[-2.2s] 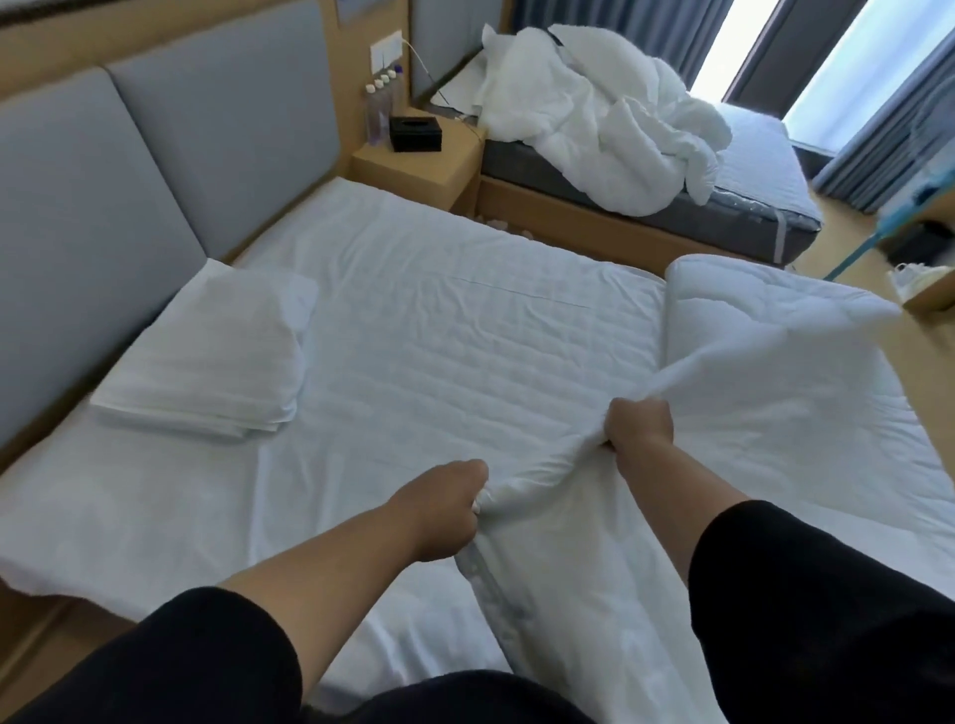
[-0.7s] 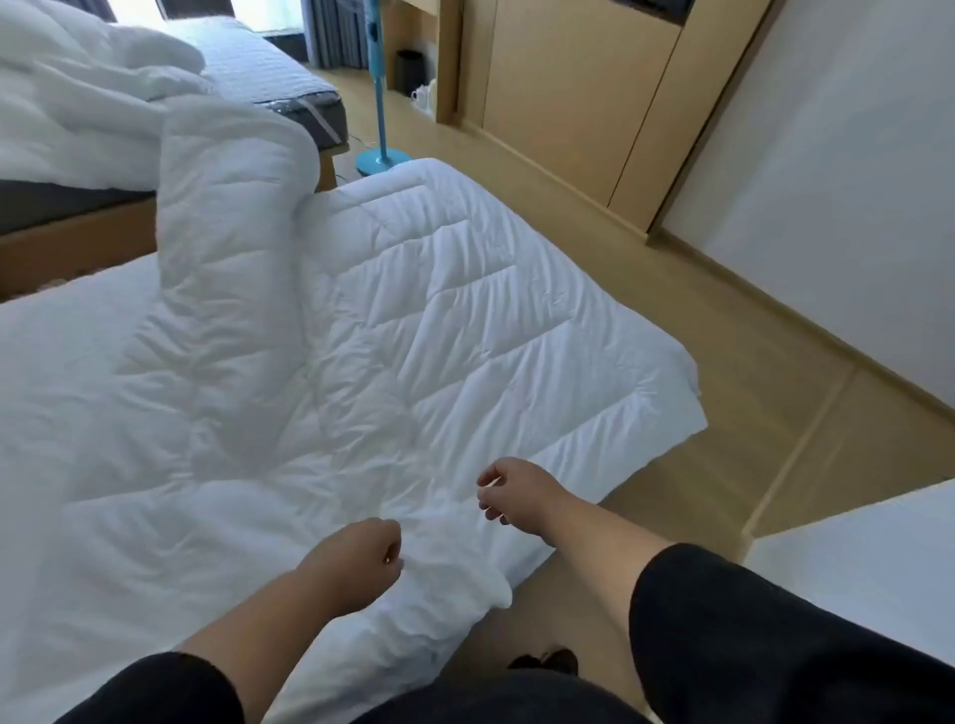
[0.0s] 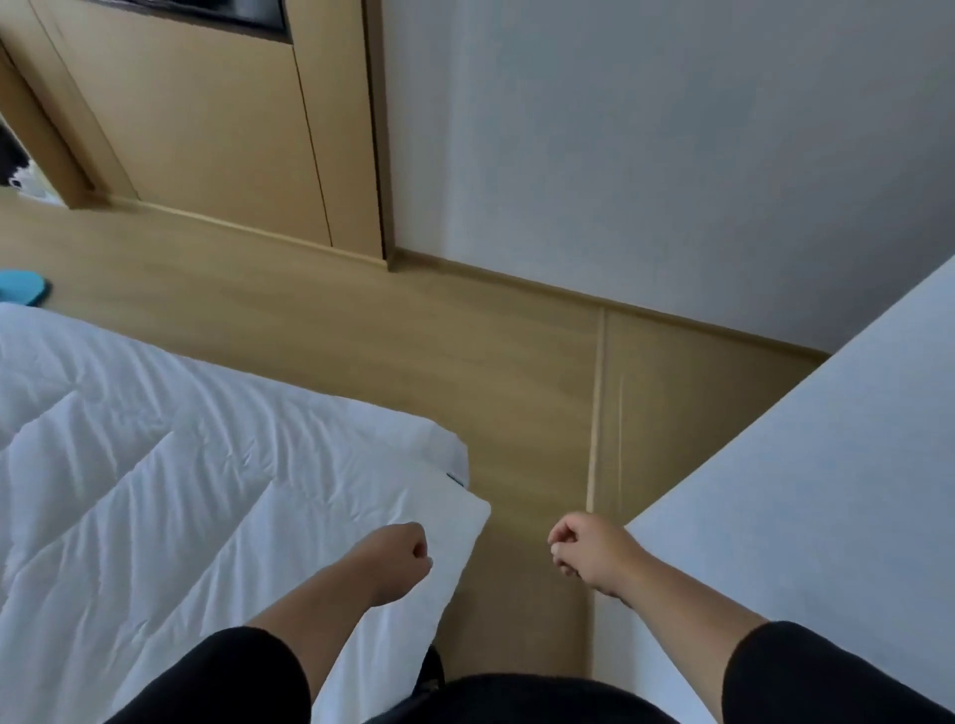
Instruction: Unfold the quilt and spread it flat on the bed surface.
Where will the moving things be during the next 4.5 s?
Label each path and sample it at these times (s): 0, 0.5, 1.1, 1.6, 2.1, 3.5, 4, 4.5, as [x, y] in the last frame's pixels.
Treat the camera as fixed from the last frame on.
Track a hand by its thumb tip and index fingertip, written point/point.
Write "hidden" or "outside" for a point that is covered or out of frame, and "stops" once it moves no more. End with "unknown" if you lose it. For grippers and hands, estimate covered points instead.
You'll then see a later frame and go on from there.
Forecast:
white quilted duvet: [164, 530] [164, 530] [332, 409] [364, 343] outside stops
left hand: [425, 556]/[417, 564] [445, 457]/[442, 463] [437, 475]/[435, 468] [474, 390]/[466, 380] [469, 291]/[462, 298] [182, 151]/[182, 164] [14, 124]/[18, 128] outside
right hand: [564, 551]/[553, 554] [510, 461]/[509, 461] [476, 472]/[483, 479] [536, 393]/[530, 397] [526, 259]/[517, 267] [202, 129]/[200, 135] [60, 109]/[61, 111] outside

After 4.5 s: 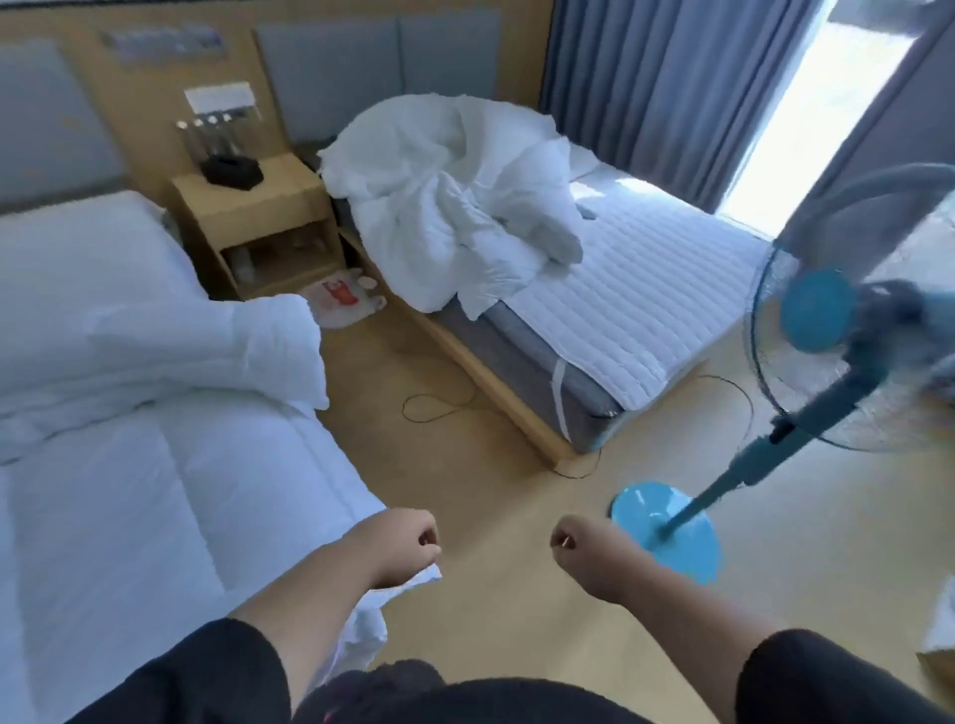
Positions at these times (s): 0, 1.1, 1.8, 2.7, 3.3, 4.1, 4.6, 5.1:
white quilted duvet: [142, 500] [142, 500] [74, 431] [54, 250] outside stops
left hand: [431, 544]/[431, 553] [255, 302]/[256, 305] [253, 330]/[252, 335] [74, 159]/[73, 153] [130, 175]/[127, 186] [134, 224]/[139, 242] [259, 235]/[274, 243] [451, 268]/[463, 272]
right hand: [561, 546]/[554, 551] [331, 256]/[331, 265] [261, 289]/[268, 298] [157, 104]/[128, 76] [169, 169]/[173, 171] [116, 193]/[108, 207] [168, 248]/[158, 272] [375, 309]/[371, 338]

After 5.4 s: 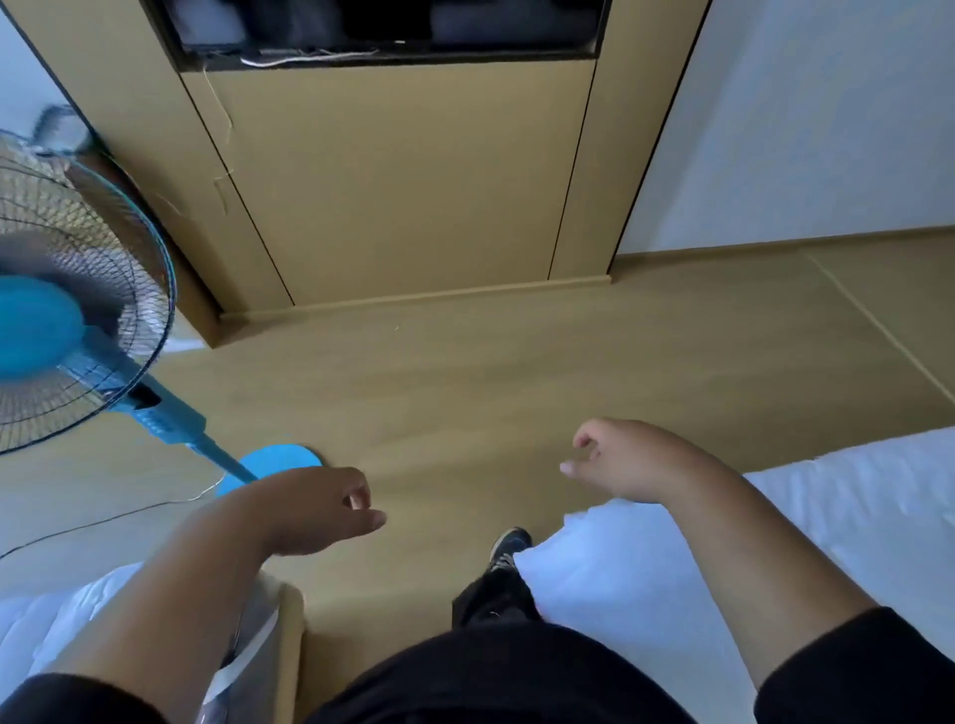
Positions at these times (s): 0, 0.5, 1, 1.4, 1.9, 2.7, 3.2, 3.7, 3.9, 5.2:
left hand: [382, 514]/[361, 516] [479, 227]/[461, 231] [638, 155]/[623, 158] [805, 165]/[790, 172] outside outside outside outside outside outside
right hand: [559, 462]/[575, 444] [602, 235]/[609, 237] [716, 175]/[731, 188] [864, 200]/[879, 219] outside outside outside outside outside outside

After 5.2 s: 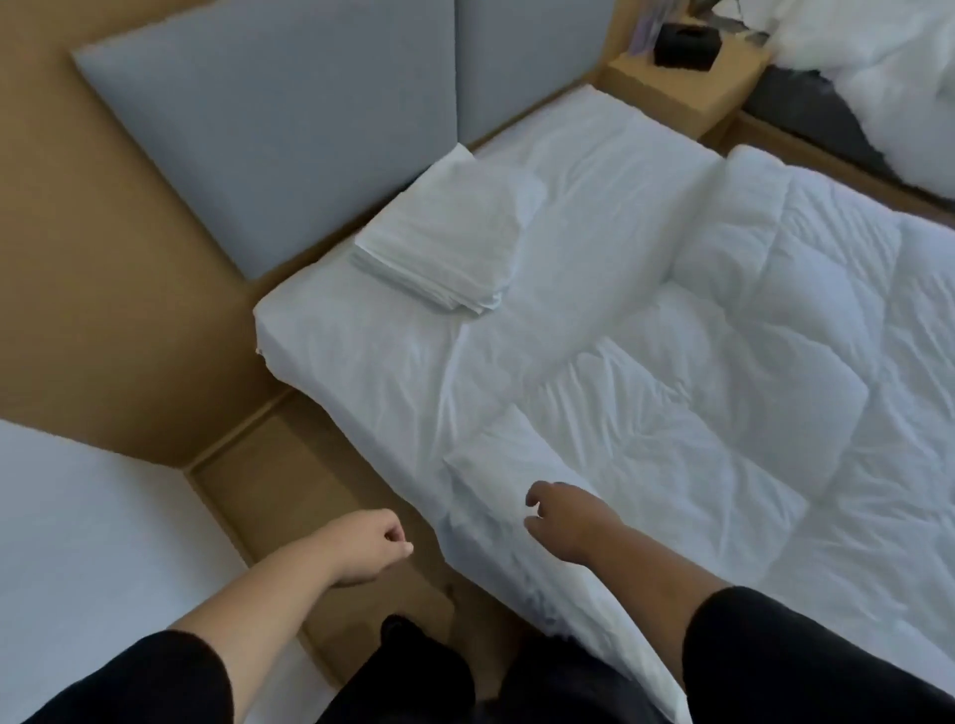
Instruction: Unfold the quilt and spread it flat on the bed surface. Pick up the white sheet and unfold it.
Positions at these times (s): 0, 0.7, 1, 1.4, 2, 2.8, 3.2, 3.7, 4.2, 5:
white quilted duvet: [776, 411] [692, 424] [628, 422] [684, 288] stops
white sheet: [452, 233] [452, 233] [452, 233] [452, 233] [452, 233] [457, 221] [417, 213] [399, 234] [381, 230] [399, 281]
left hand: [412, 541]/[400, 550] [479, 469]/[476, 477] [379, 509]/[377, 514] [366, 404]/[359, 412] [371, 257]/[367, 258] [390, 234]/[386, 241] [356, 203]/[364, 205] [351, 153]/[356, 164] [393, 171]/[411, 196] [383, 283]/[371, 305]
right hand: [527, 517]/[530, 502] [488, 504]/[495, 515] [429, 547]/[434, 550] [437, 508]/[440, 516] [456, 314]/[466, 324] [452, 268]/[459, 286] [430, 270]/[436, 287] [463, 213]/[464, 224] [373, 188]/[423, 183] [396, 233]/[432, 240]

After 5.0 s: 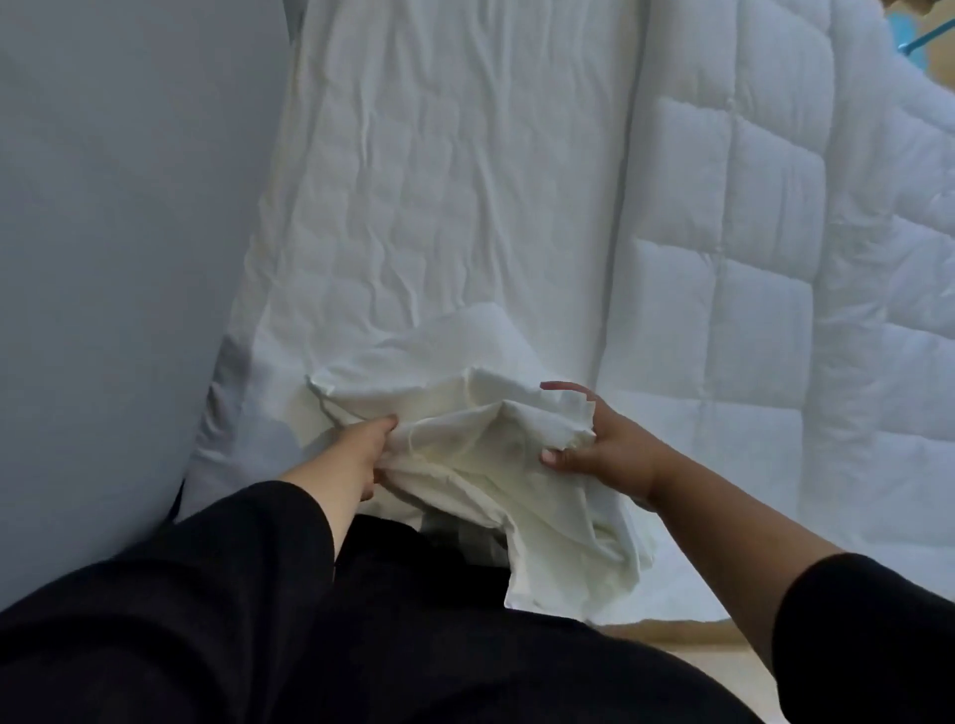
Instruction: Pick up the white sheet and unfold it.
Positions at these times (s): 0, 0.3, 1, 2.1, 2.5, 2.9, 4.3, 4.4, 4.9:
white sheet: [485, 448] [468, 443] [587, 506] [834, 508] outside [847, 596] outside outside hidden
left hand: [401, 415]/[388, 437] [398, 421]/[395, 423] [608, 473]/[627, 488] [666, 313]/[797, 262] [81, 47]/outside outside unknown
right hand: [536, 460]/[536, 395] [508, 423]/[505, 421] [619, 407]/[602, 411] outside unknown

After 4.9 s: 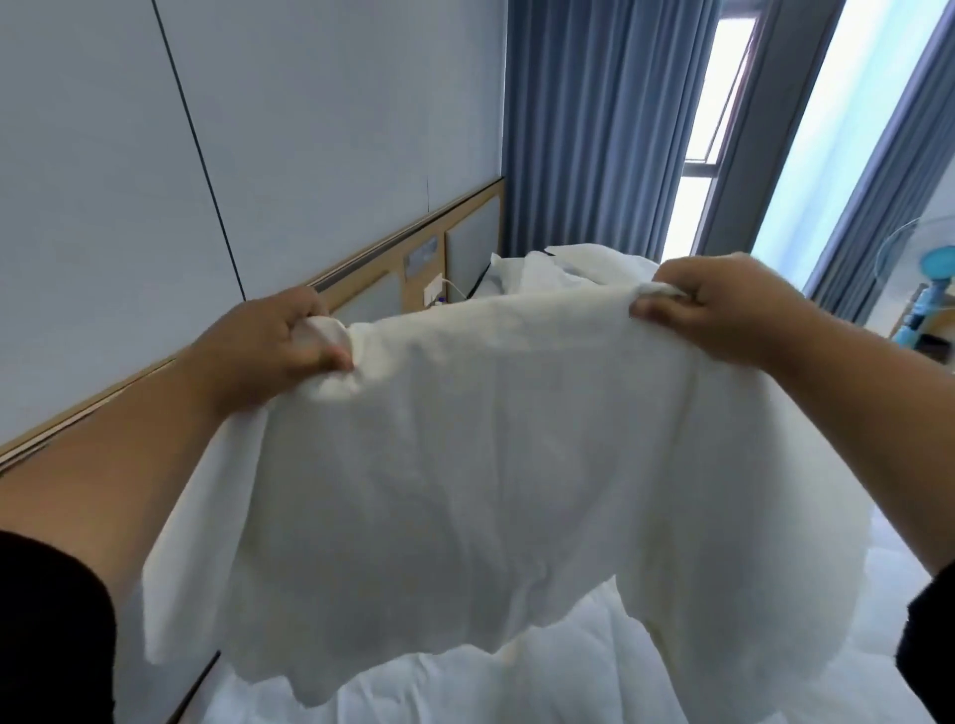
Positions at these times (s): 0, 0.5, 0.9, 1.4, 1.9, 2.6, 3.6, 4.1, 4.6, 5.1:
white sheet: [507, 478] [513, 584] outside outside outside [498, 615] [429, 601] [432, 580] [432, 584] [456, 581]
left hand: [358, 360]/[322, 342] [370, 496]/[349, 471] outside/[350, 675] outside [303, 598]/[301, 594] [345, 723]/[341, 708] [248, 681]/[256, 680] [275, 597]/[286, 598] [288, 567]/[289, 576] [368, 585]/[378, 587]
right hand: [628, 302]/[666, 316] [638, 454]/[633, 431] [597, 665]/[598, 637] outside [689, 667]/[695, 669] outside/[565, 718] outside/[354, 722] [332, 670]/[368, 598] [414, 649]/[406, 626] [394, 600]/[397, 586]

